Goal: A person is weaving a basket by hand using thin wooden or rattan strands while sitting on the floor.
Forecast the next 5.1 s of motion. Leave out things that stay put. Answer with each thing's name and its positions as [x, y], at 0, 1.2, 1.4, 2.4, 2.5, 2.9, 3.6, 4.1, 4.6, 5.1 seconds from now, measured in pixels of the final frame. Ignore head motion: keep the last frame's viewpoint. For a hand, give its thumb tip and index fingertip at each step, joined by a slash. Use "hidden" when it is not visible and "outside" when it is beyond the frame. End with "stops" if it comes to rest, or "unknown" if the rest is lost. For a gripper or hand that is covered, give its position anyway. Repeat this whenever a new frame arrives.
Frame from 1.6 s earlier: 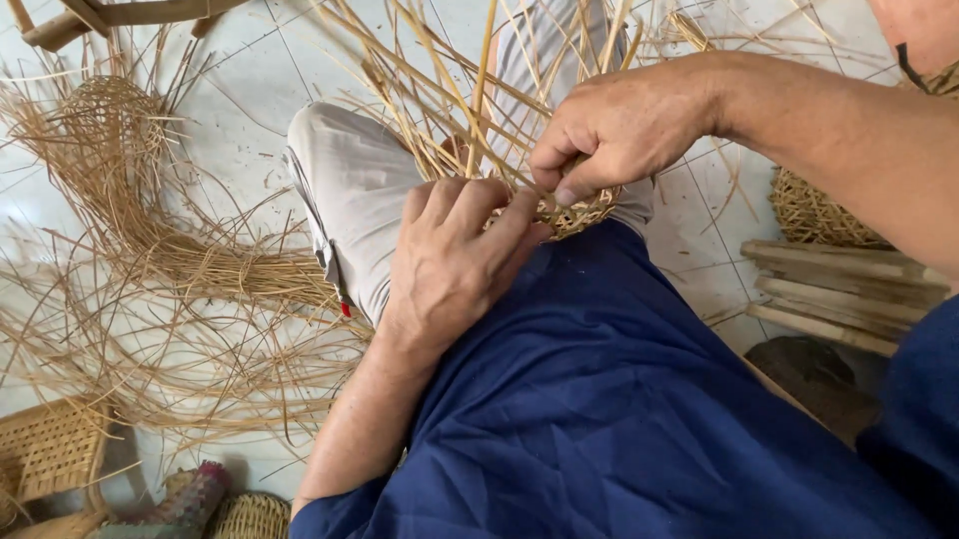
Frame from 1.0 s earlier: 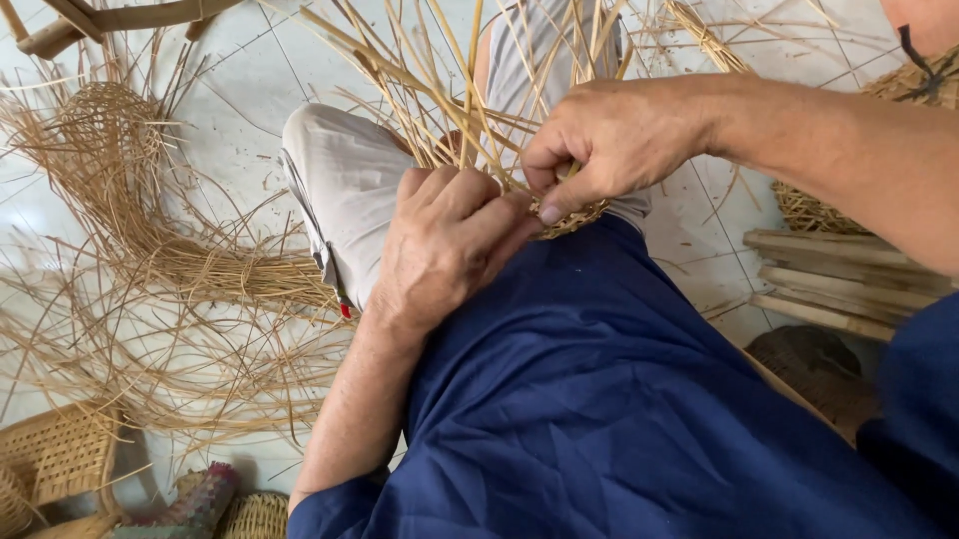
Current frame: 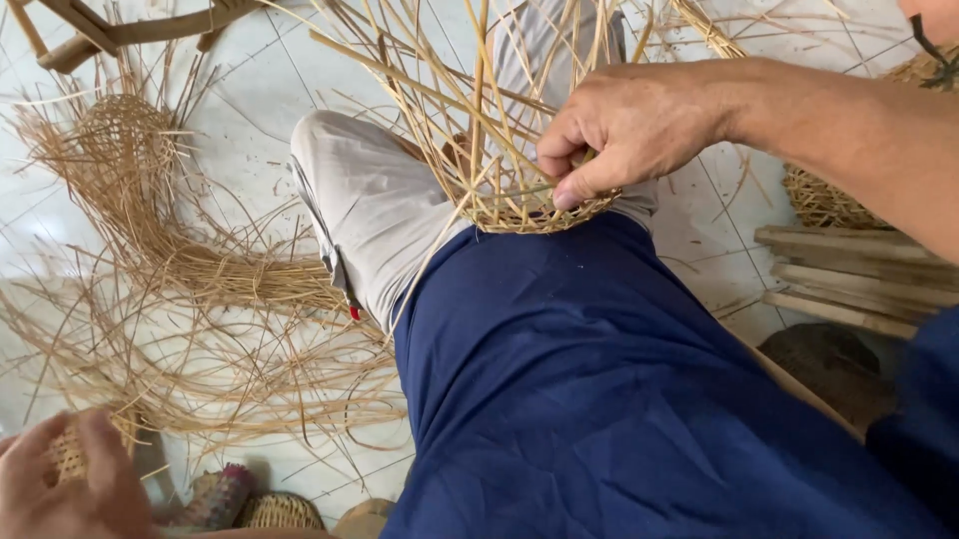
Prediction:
small unfinished rattan basket with long loose strands: [530, 189] [520, 200] [516, 202] [513, 199] [516, 198] [520, 200] [527, 187] [529, 189] [517, 198] [529, 193]
left hand: [89, 410]/[64, 414] [470, 213]/[454, 209] [437, 190]/[443, 180] [414, 186]/[403, 155] [428, 177]/[418, 141] [393, 139]/[383, 134] [482, 251]/[473, 205] [492, 202]/[470, 191] [523, 224]/[498, 175] [523, 202]/[511, 139]
right hand: [560, 206]/[605, 186] [550, 229]/[573, 217] [547, 230]/[567, 220] [550, 232]/[576, 214] [551, 229]/[576, 219] [551, 230]/[578, 217] [550, 213]/[576, 198] [558, 207]/[592, 195] [558, 218]/[582, 207] [558, 214]/[577, 207]

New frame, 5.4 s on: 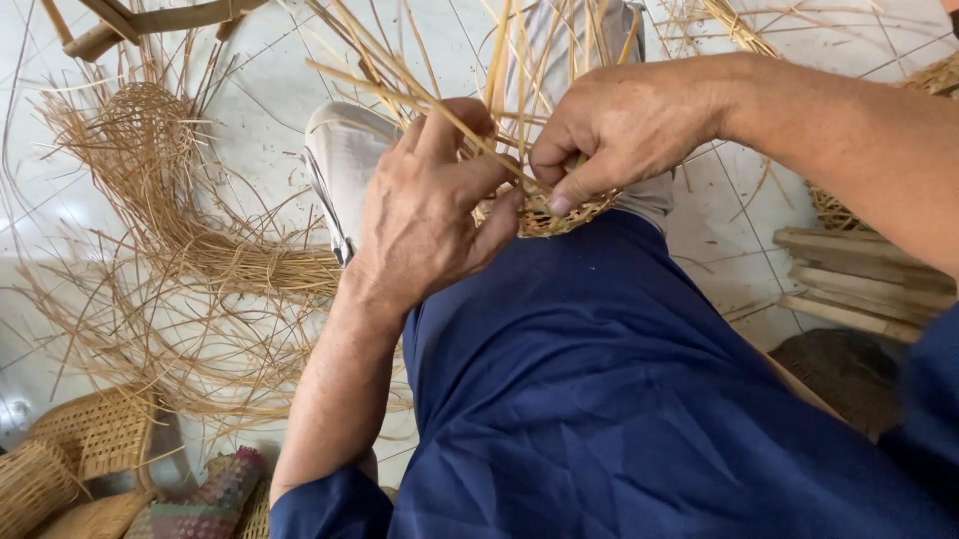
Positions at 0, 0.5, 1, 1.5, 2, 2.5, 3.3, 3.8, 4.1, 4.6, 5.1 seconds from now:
small unfinished rattan basket with long loose strands: [539, 195] [542, 192] [540, 201] [541, 195] [544, 194] [547, 191] [529, 171] [528, 169] [541, 167] [545, 165] [531, 167]
left hand: [515, 187]/[507, 177] [516, 193]/[523, 180] [540, 213]/[529, 199] [517, 225]/[522, 188] [516, 221]/[527, 180] [540, 211]/[541, 197] [521, 185]/[518, 169] [517, 179]/[519, 154] [518, 181]/[518, 162] [520, 174]/[529, 151] [518, 165]/[509, 156]
right hand: [554, 212]/[585, 203] [556, 206]/[587, 192] [557, 217]/[585, 205] [550, 207]/[554, 201] [552, 208]/[573, 206] [557, 203]/[564, 202] [549, 199]/[548, 146] [532, 176]/[550, 155] [534, 140]/[590, 145] [523, 105]/[545, 117] [556, 134]/[522, 126]

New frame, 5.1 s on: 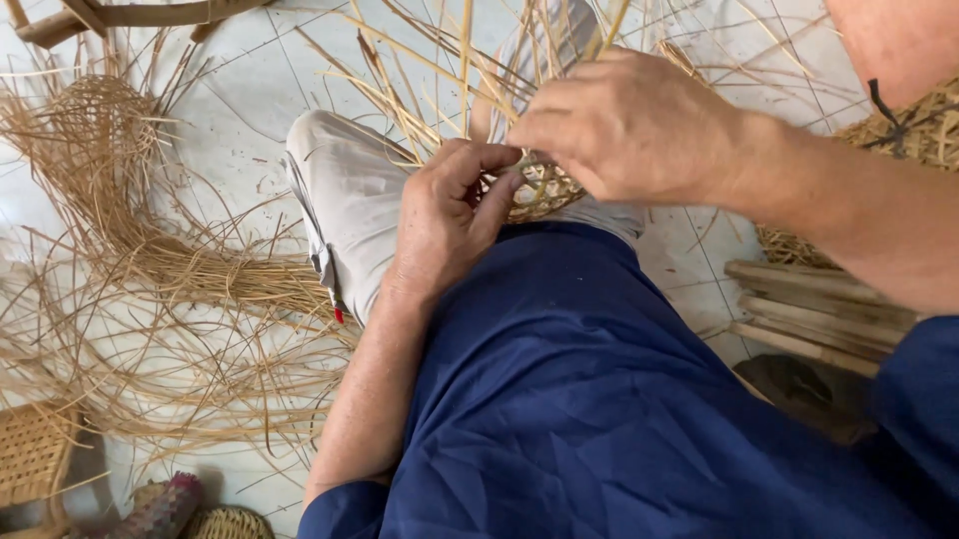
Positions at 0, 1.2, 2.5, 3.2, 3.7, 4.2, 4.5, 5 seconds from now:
small unfinished rattan basket with long loose strands: [530, 180] [529, 181] [514, 193] [511, 193] [525, 191] [525, 196] [520, 196] [535, 193]
left hand: [518, 177]/[510, 168] [528, 192]/[522, 157] [428, 137]/[400, 165] [469, 245]/[465, 226] [467, 198]/[500, 151] [477, 196]/[485, 191] [442, 222]/[401, 228] [530, 224]/[502, 153]
right hand: [554, 151]/[524, 141] [546, 162]/[563, 167] [533, 176]/[551, 193] [537, 180]/[550, 195] [537, 185]/[533, 194] [552, 177]/[571, 196] [570, 173]/[590, 190] [566, 181]/[574, 195]

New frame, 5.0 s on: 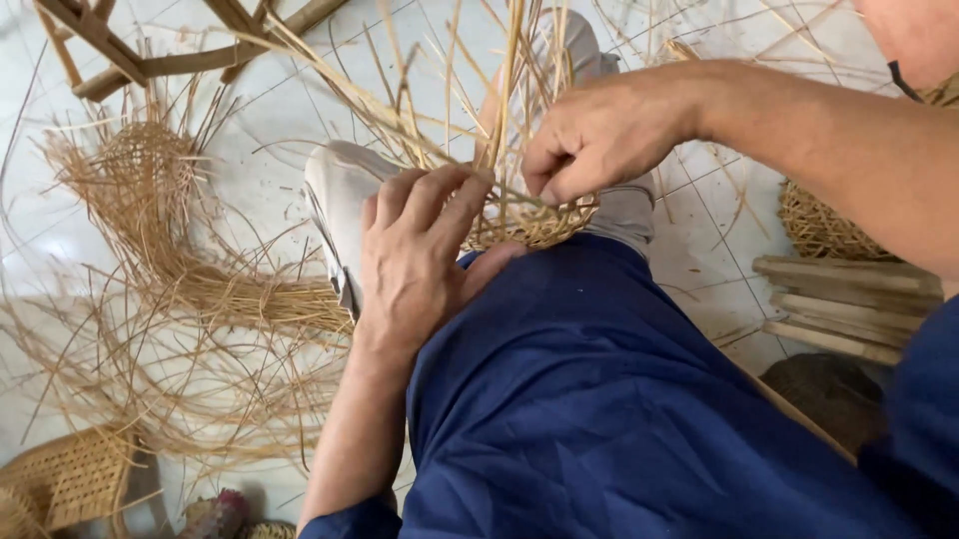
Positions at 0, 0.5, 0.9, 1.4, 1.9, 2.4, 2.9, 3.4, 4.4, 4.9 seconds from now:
small unfinished rattan basket with long loose strands: [524, 210] [516, 194] [521, 194] [532, 200] [536, 197] [533, 195] [533, 183] [533, 182] [534, 183] [525, 179]
left hand: [521, 240]/[488, 174] [521, 223]/[494, 178] [508, 206]/[500, 179] [506, 194]/[504, 197] [515, 197]/[501, 205] [522, 207]/[511, 176] [526, 207]/[511, 171] [531, 200]/[517, 161] [530, 205]/[521, 178] [518, 195]/[509, 162]
right hand: [554, 195]/[565, 207] [537, 211]/[540, 187] [546, 211]/[561, 192] [546, 209]/[567, 191] [540, 209]/[546, 191] [547, 201]/[539, 176] [554, 136]/[515, 127] [496, 128]/[503, 108] [511, 137]/[499, 119] [585, 25]/[514, 31]

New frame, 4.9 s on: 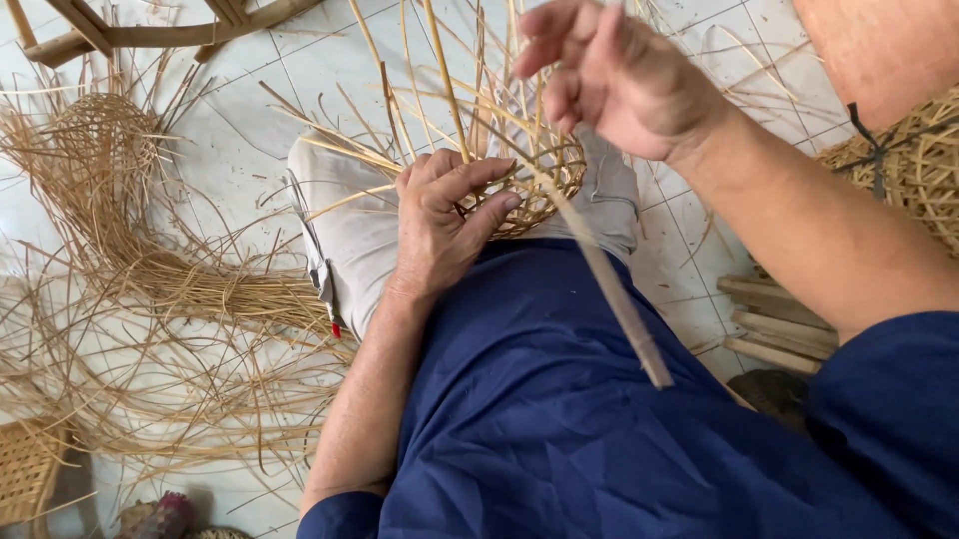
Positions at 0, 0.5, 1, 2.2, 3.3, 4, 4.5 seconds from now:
small unfinished rattan basket with long loose strands: [524, 184] [516, 193] [524, 190] [541, 196] [523, 205] [529, 201] [532, 210]
left hand: [516, 199]/[509, 166] [519, 196]/[511, 161] [527, 208]/[496, 183] [516, 193]/[514, 186] [479, 218]/[481, 192] [469, 194]/[470, 166] [515, 183]/[493, 181]
right hand: [607, 37]/[530, 37] [562, 165]/[553, 172] [550, 130]/[517, 170] [568, 146]/[568, 175] [524, 195]/[526, 204] [527, 193]/[528, 203] [528, 205]/[523, 211]

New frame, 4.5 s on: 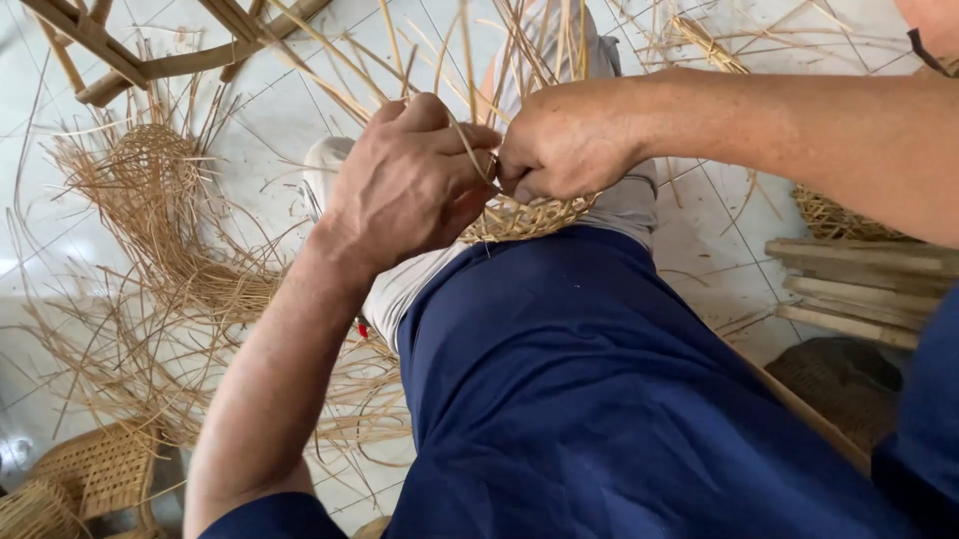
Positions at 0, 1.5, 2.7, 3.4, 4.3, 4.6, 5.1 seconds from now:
left hand: [497, 177]/[475, 176] [368, 281]/[319, 295] [513, 205]/[503, 189] [490, 206]/[496, 200] [493, 199]/[493, 201] [491, 207]/[505, 196] [482, 200]/[490, 189]
right hand: [518, 196]/[517, 201] [520, 201]/[554, 202] [541, 202]/[572, 191] [541, 204]/[559, 202] [552, 156]/[514, 150] [541, 204]/[528, 187] [529, 177]/[519, 186]

